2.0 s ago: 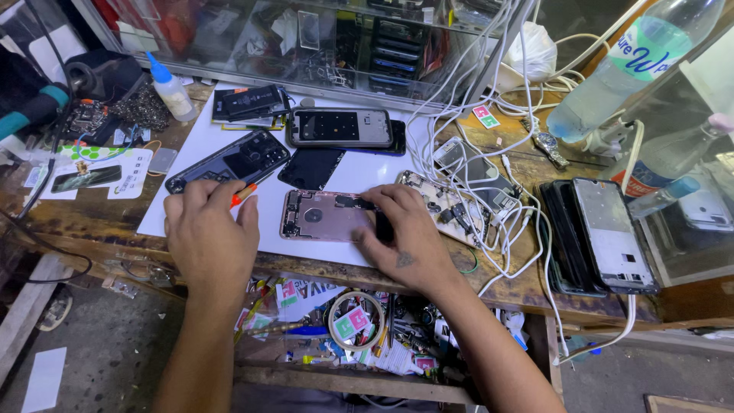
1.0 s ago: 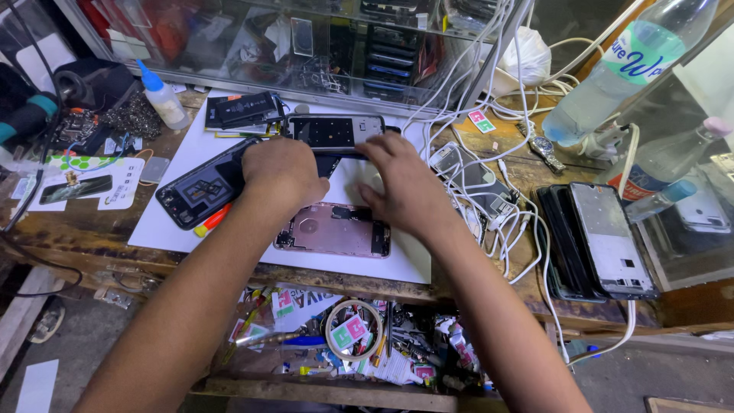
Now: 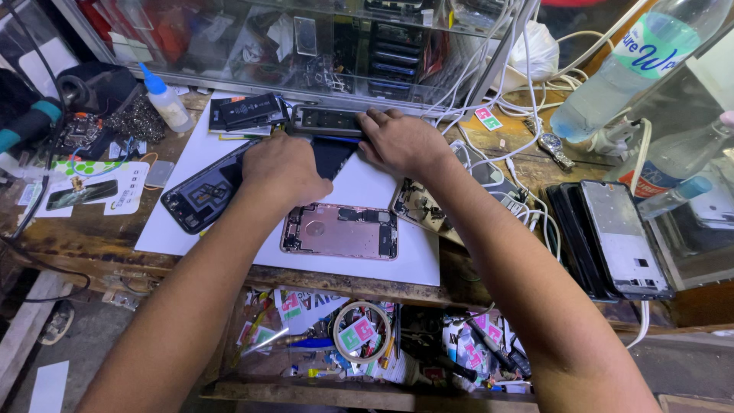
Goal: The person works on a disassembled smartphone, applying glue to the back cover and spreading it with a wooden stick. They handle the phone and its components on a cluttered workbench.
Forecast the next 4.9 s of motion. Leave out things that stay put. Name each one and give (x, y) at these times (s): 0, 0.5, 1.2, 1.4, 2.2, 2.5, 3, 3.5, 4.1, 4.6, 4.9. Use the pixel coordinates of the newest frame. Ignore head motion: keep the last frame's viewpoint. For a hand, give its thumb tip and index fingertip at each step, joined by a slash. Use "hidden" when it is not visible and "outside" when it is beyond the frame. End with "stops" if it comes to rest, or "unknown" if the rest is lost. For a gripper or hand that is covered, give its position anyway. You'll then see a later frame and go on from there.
black phone back cover: (328, 158) (337, 169) (338, 176) (334, 175) (333, 175) (330, 172) (342, 154) (365, 137) (380, 162) (397, 167) (392, 195)
left hand: (325, 188)/(297, 164) (324, 204)/(301, 160) (321, 207)/(322, 154) (318, 207)/(323, 154) (326, 162)/(327, 155) (317, 156)/(318, 147) (328, 145)/(336, 142) (342, 146)/(342, 146) (361, 178)/(361, 176) (362, 178)/(367, 179) (370, 200)/(367, 199)
right hand: (361, 143)/(364, 110) (361, 145)/(363, 112) (359, 146)/(361, 112) (361, 144)/(361, 113) (367, 150)/(355, 118) (368, 140)/(360, 116) (388, 159)/(408, 113) (390, 128)/(395, 116) (381, 180)/(379, 176) (388, 180)/(383, 173) (389, 203)/(389, 188)

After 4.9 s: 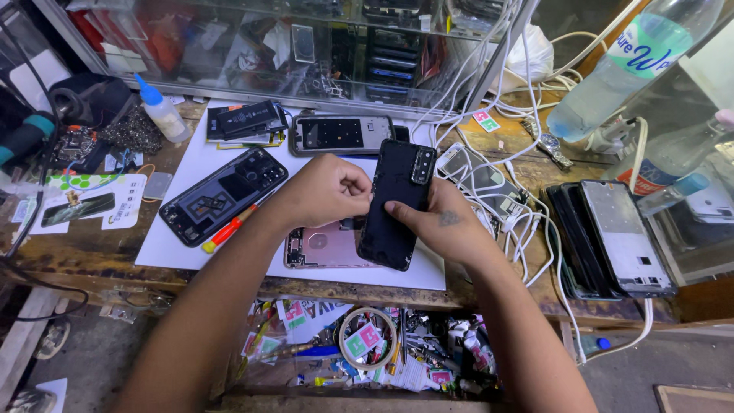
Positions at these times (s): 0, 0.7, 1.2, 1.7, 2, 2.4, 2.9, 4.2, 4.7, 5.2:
black phone back cover: (396, 204) (404, 210) (404, 221) (402, 220) (399, 224) (401, 225) (402, 228) (401, 232) stops
left hand: (369, 204)/(365, 203) (371, 195)/(376, 198) (371, 204)/(365, 209) (371, 202)/(374, 208) (367, 206)/(368, 215) (371, 204)/(368, 215) (367, 208)/(364, 220) (375, 190)/(379, 174) (376, 195)/(377, 186) (376, 195)/(370, 187)
right hand: (388, 207)/(387, 191) (397, 211)/(393, 199) (396, 219)/(391, 211) (396, 217)/(391, 209) (396, 215)/(387, 213) (399, 211)/(387, 210) (400, 214)/(391, 210) (403, 211)/(394, 205) (399, 212)/(390, 207) (399, 213)/(392, 210)

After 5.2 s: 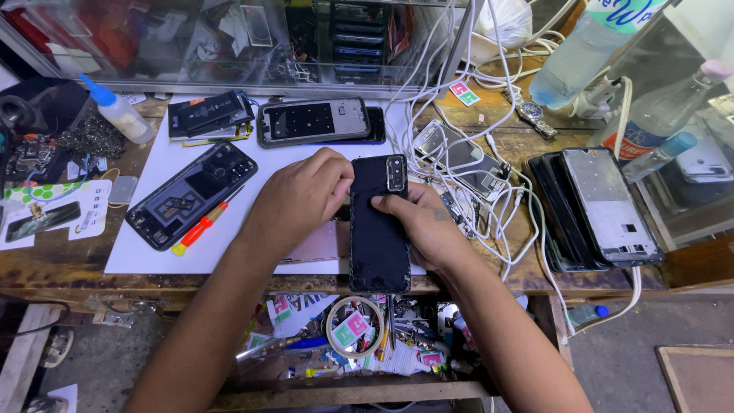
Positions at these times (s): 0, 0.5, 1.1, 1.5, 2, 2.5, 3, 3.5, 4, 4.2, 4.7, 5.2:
left hand: (350, 185)/(342, 178) (352, 184)/(351, 171) (346, 184)/(339, 173) (338, 175)/(330, 166) (319, 171)/(308, 178) (344, 194)/(327, 204) (338, 191)/(337, 200) (339, 196)/(327, 207) (341, 195)/(331, 208) (340, 192)/(342, 200) (343, 191)/(339, 198) (338, 186)/(339, 194)

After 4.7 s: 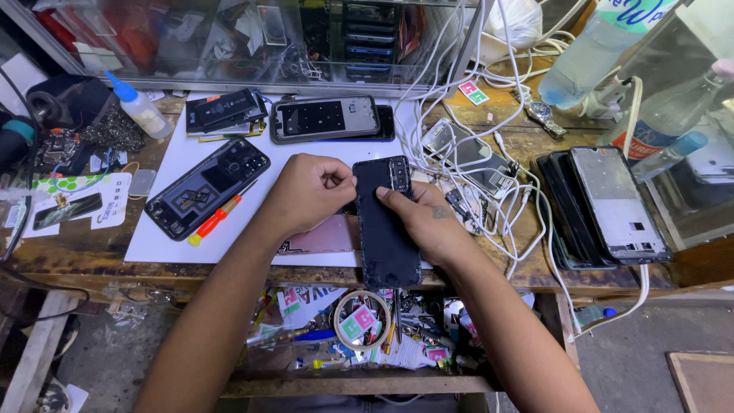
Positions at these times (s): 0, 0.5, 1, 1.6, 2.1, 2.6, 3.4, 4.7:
left hand: (354, 186)/(350, 194) (350, 181)/(350, 189) (333, 163)/(331, 159) (324, 172)/(323, 168) (364, 210)/(361, 219) (355, 208)/(359, 211) (343, 196)/(341, 197) (295, 233)/(289, 226)

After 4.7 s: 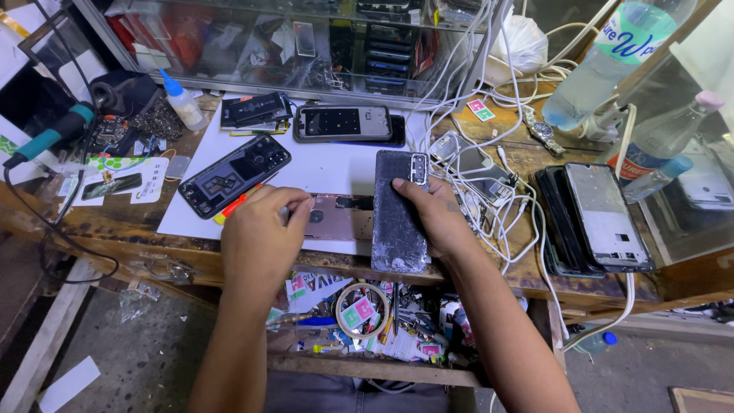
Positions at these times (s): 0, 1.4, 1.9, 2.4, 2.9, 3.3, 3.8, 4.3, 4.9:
left hand: (310, 206)/(305, 200) (373, 213)/(372, 218) (369, 214)/(371, 212) (369, 221)/(367, 223) (366, 215)/(371, 220) (367, 211)/(372, 220) (371, 215)/(369, 216) (374, 205)/(368, 207) (370, 212)/(367, 212)
right hand: (398, 183)/(390, 186) (396, 185)/(389, 188) (381, 205)/(385, 193) stops

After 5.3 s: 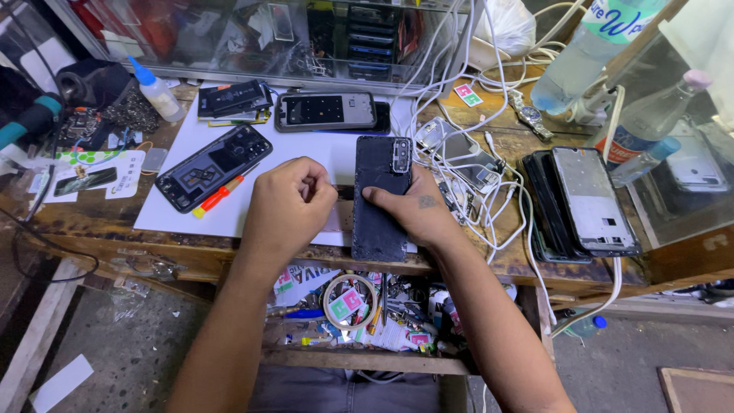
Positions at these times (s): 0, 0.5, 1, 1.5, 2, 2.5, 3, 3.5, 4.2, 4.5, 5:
black phone back cover: (382, 198) (378, 197) (380, 201) (381, 199) (377, 196) (385, 210) stops
glue bottle with blue nozzle: (157, 93) (157, 93) (157, 93) (157, 93) (151, 76) (248, 202) (271, 241) (274, 240) (278, 240) (281, 241) (275, 213)
left hand: (326, 183)/(323, 185) (355, 191)/(353, 194) (356, 180)/(351, 195) (200, 111)/(176, 92) (167, 80)/(133, 74) (277, 223)/(269, 176) (301, 265)/(290, 224) (304, 263)/(295, 219) (305, 261)/(297, 217) (306, 261)/(298, 217) (298, 232)/(288, 192)
right hand: (367, 194)/(369, 178) (366, 193)/(369, 177) (365, 195)/(365, 176) (372, 190)/(373, 173) (389, 179)/(363, 164) (379, 197)/(365, 188) (380, 191)/(374, 188) stops

